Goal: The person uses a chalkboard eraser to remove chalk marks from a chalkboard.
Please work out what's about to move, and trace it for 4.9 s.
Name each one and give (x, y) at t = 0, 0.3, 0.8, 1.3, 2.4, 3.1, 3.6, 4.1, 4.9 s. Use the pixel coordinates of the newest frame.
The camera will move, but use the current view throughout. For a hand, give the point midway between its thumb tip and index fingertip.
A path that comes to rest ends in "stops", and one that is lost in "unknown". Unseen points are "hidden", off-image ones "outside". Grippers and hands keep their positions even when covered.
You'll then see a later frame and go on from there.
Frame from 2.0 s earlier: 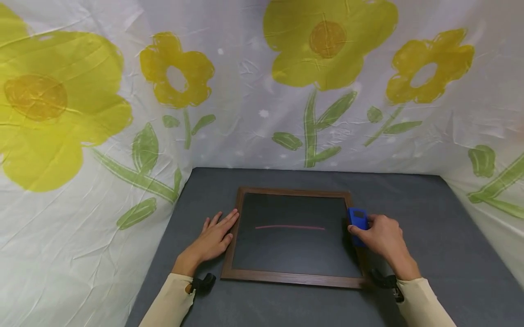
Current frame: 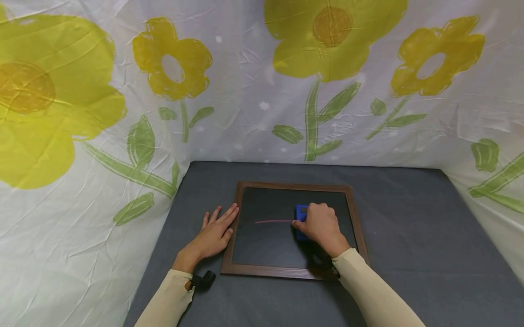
blue chalkboard eraser: (304, 222) (292, 221) (272, 220) (257, 220) (251, 220) (260, 221) (291, 220) (313, 221) (343, 223)
right hand: (297, 219) (284, 218) (264, 218) (249, 216) (242, 217) (253, 217) (283, 216) (306, 219) (337, 220)

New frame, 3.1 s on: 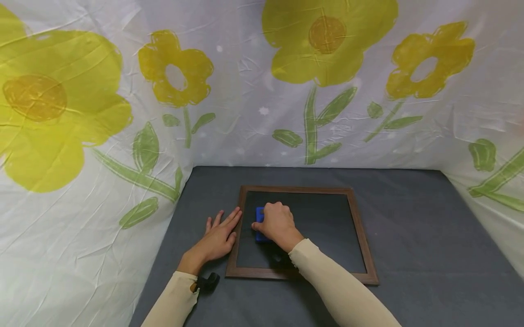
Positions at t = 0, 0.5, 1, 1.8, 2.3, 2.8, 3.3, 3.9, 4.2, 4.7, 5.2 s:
blue chalkboard eraser: (262, 223) (292, 222) (314, 222) (343, 224) (346, 224) (345, 225) (343, 224) (318, 223) (305, 223) (287, 224) (273, 224)
right hand: (254, 219) (284, 218) (307, 220) (338, 221) (340, 222) (338, 220) (336, 221) (310, 220) (297, 220) (279, 220) (265, 221)

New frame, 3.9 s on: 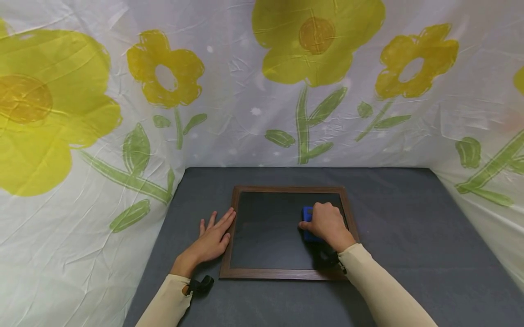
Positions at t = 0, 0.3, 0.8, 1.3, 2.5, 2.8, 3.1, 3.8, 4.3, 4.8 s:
blue chalkboard eraser: (311, 223) (298, 222) (281, 223) (267, 224) (243, 226) (243, 226) (244, 225) (253, 226) (269, 225) (288, 224)
right hand: (303, 220) (291, 219) (273, 220) (258, 221) (235, 223) (236, 222) (236, 221) (244, 223) (261, 221) (281, 220)

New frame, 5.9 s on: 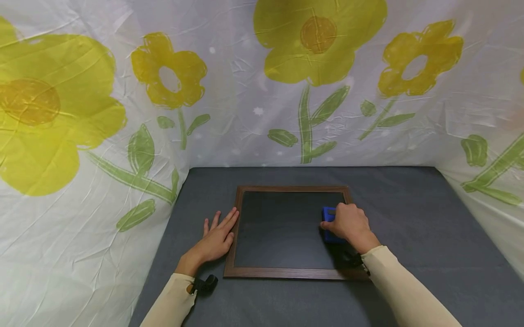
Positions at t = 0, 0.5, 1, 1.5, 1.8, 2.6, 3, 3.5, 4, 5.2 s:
blue chalkboard eraser: (332, 223) (342, 224) (343, 224) (341, 224) (341, 224) (319, 223) (305, 223) (286, 222) (271, 223) (253, 223)
right hand: (325, 222) (337, 220) (336, 220) (335, 221) (334, 220) (312, 220) (297, 219) (278, 220) (263, 220) (245, 221)

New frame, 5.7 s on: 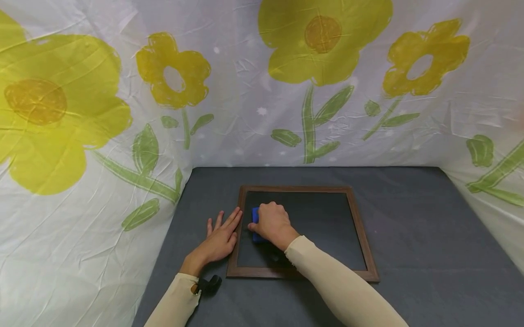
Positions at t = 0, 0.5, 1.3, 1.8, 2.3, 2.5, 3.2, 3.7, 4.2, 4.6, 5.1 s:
blue chalkboard eraser: (259, 223) (275, 222) (306, 221) (328, 221) (341, 222) (341, 222) (346, 222) (344, 221) (343, 222) (332, 221) (309, 221)
right hand: (251, 221) (267, 218) (299, 217) (321, 218) (334, 219) (335, 218) (339, 217) (338, 219) (336, 219) (324, 218) (301, 217)

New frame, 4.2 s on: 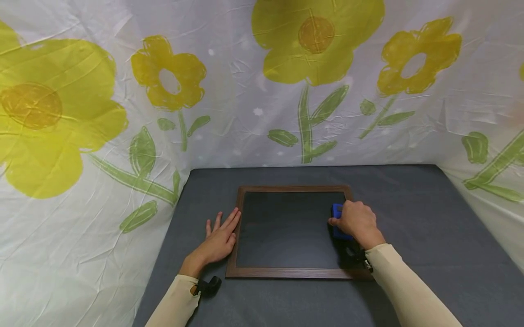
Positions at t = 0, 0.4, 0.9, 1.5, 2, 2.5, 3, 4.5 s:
blue chalkboard eraser: (341, 221) (329, 220) (306, 220) (283, 221) (269, 222) (257, 223) (253, 225) (293, 220)
right hand: (333, 218) (322, 217) (299, 217) (276, 218) (260, 219) (249, 222) (245, 223) (285, 216)

